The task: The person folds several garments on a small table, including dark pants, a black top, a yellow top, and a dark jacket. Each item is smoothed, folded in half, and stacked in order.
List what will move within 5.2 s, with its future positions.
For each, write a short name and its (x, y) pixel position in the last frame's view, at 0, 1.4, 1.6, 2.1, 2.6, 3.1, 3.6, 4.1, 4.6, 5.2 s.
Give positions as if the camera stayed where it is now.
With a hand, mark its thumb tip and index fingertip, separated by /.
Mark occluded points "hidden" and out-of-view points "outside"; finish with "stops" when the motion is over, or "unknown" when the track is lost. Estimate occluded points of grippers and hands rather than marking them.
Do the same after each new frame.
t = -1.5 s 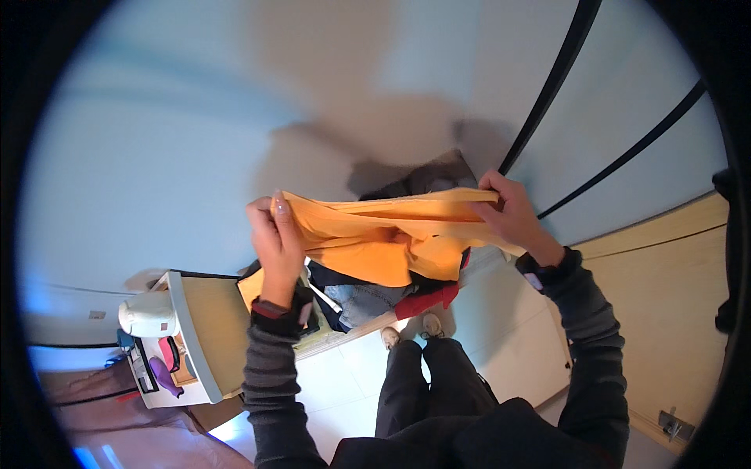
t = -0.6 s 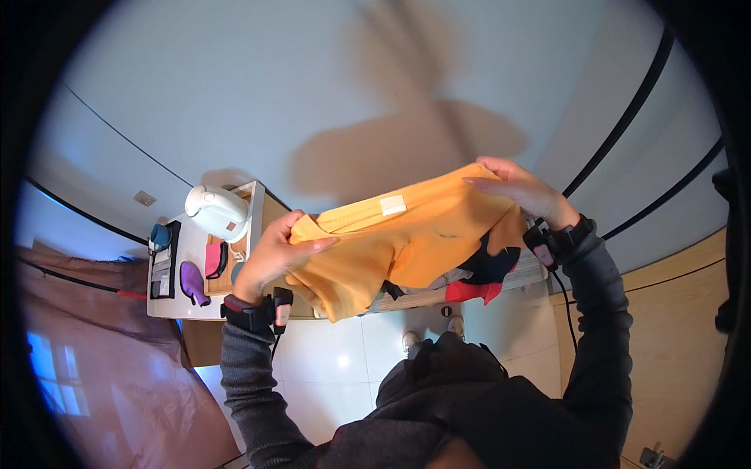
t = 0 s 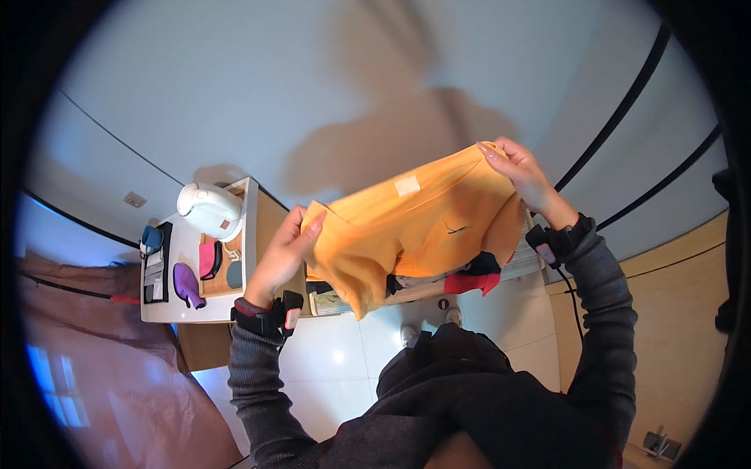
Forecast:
yellow top: (411, 229) (413, 224) (417, 224) (412, 203) (421, 198) (339, 185) (238, 161) (446, 205) (461, 226) (419, 223)
left hand: (323, 225)/(326, 225) (390, 206)/(384, 179) (404, 228)/(394, 218) (359, 238)/(372, 224) (408, 242)/(397, 233) (258, 224)/(241, 244) (159, 222)/(139, 252) (490, 279)/(493, 268) (524, 297)/(525, 281) (366, 260)/(351, 259)
right hand: (486, 153)/(484, 162) (427, 140)/(419, 155) (434, 133)/(420, 139) (459, 99)/(441, 115) (472, 83)/(453, 101) (416, 51)/(414, 66) (350, 16)/(335, 26) (505, 145)/(500, 153) (535, 197)/(537, 197) (438, 237)/(436, 222)

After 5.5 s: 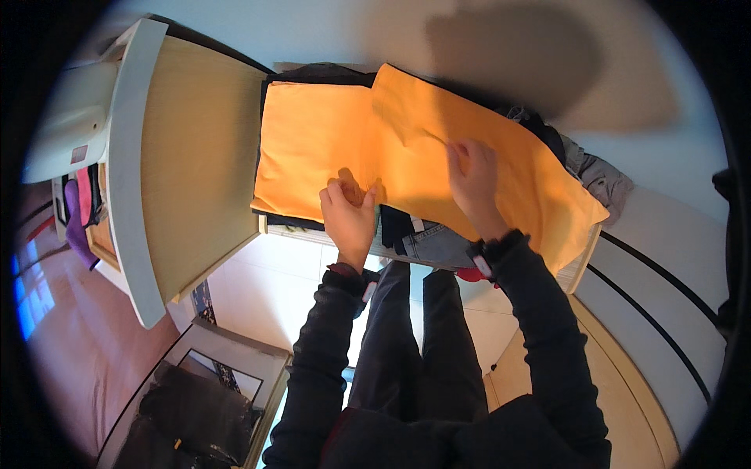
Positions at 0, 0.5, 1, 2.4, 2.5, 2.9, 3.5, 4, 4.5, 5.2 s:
yellow top: (499, 170) (496, 140) (485, 139) (500, 144) (444, 159) (471, 158) (498, 192) (529, 210) (511, 207) (507, 209)
left hand: (375, 189)/(346, 184) (379, 192)/(370, 192) (388, 194)/(379, 193) (387, 237)/(377, 234) (367, 236)/(351, 227) (329, 215)/(309, 214) (384, 196)/(369, 162) (471, 147)/(469, 114) (499, 277)/(491, 262) (503, 283)/(490, 269)
right hand: (445, 151)/(456, 146) (384, 95)/(404, 91) (384, 115)/(405, 91) (422, 76)/(428, 82) (423, 70)/(425, 77) (350, 99)/(362, 81) (551, 207)/(559, 189) (569, 226)/(580, 210) (539, 279)/(539, 279) (533, 287)/(522, 279)

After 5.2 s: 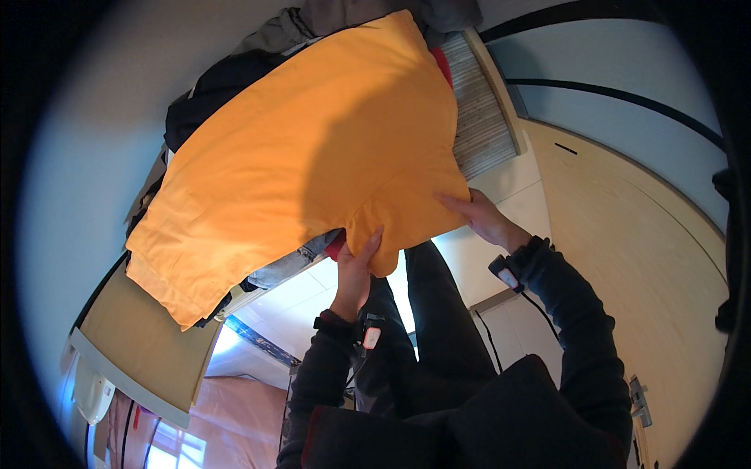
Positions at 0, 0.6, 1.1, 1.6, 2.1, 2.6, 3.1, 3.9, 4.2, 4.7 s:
yellow top: (317, 152) (314, 158) (309, 143) (304, 136) (297, 143) (276, 170) (218, 213) (213, 213) (237, 207) (224, 209)
left hand: (376, 235)/(369, 219) (339, 235)/(298, 240) (314, 171)/(276, 174) (317, 176)/(285, 178) (396, 169)/(374, 134) (431, 188)/(396, 139) (277, 235)/(271, 220) (235, 237)/(226, 236) (200, 164)/(173, 157) (194, 182)/(184, 179)
right hand: (443, 195)/(435, 187) (455, 173)/(449, 167) (452, 135)/(461, 132) (410, 106)/(424, 99) (460, 141)/(453, 150) (453, 147)/(458, 131) (242, 262)/(242, 248) (256, 143)/(234, 123) (259, 80)/(262, 72) (267, 104)/(279, 91)

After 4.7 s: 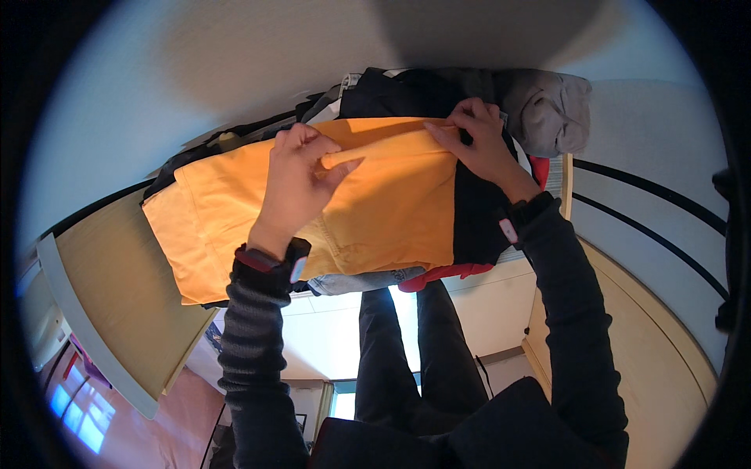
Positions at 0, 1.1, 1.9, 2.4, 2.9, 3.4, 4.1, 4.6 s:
yellow top: (352, 199) (318, 188) (334, 194) (338, 205) (274, 237) (225, 229) (244, 223) (217, 242)
left hand: (348, 156)/(338, 145) (434, 128)/(419, 100) (436, 91)/(425, 92) (434, 270)/(413, 210) (383, 269)/(362, 239) (262, 270)/(263, 254) (210, 178)/(207, 194) (207, 234)/(201, 225)
right hand: (439, 132)/(450, 127) (459, 187)/(469, 197) (440, 241)/(449, 236) (441, 222)/(447, 212) (346, 264)/(347, 186) (256, 218)/(255, 188) (282, 138)/(297, 125) (285, 173)/(277, 125)

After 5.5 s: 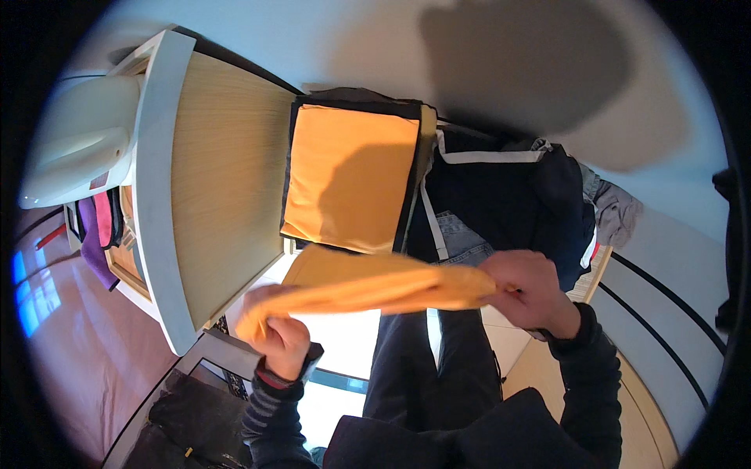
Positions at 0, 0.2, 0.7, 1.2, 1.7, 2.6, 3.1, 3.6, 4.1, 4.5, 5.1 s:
yellow top: (370, 285) (345, 208) (351, 179) (350, 178) (346, 174) (330, 164) stops
navy shorts with white stripes: (510, 205) (510, 205) (510, 205) (510, 205) (510, 205) (510, 205) (590, 261) (586, 258) (606, 268) (632, 285) hidden
left hand: (274, 294)/(275, 282) (263, 171)/(266, 165) (289, 168)/(292, 184) (302, 185)/(282, 179) (352, 204)/(327, 172) (416, 239)/(420, 205) (559, 243)/(568, 219) (496, 279)/(485, 276) (565, 278)/(566, 258) (566, 268)/(553, 254) (550, 437)/(592, 439)
right hand: (474, 290)/(474, 275) (427, 168)/(432, 169) (392, 218)/(401, 222) (379, 253)/(389, 262) (356, 169)/(372, 123) (528, 229)/(551, 221) (494, 284)/(495, 283) (558, 241)/(575, 242) (561, 234)/(566, 229) (542, 317)/(552, 307) (634, 410)/(652, 400)

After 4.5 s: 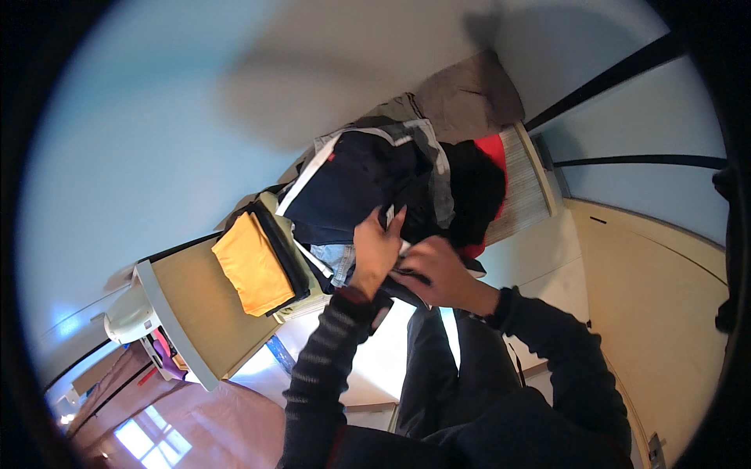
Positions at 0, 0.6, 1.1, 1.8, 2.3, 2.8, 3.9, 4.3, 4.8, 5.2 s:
navy shorts with white stripes: (370, 188) (323, 317) outside (211, 454) (189, 442) outside (177, 434) (146, 418) (148, 406) (140, 389)
left hand: (402, 211)/(391, 208) (319, 402)/(270, 394) outside outside outside/(153, 465) outside (236, 460)/(210, 463) (224, 421)/(198, 435) (245, 429)/(217, 438) (266, 394)/(247, 402)
right hand: (404, 275)/(408, 258) (349, 372)/(310, 351) outside outside outside outside unknown

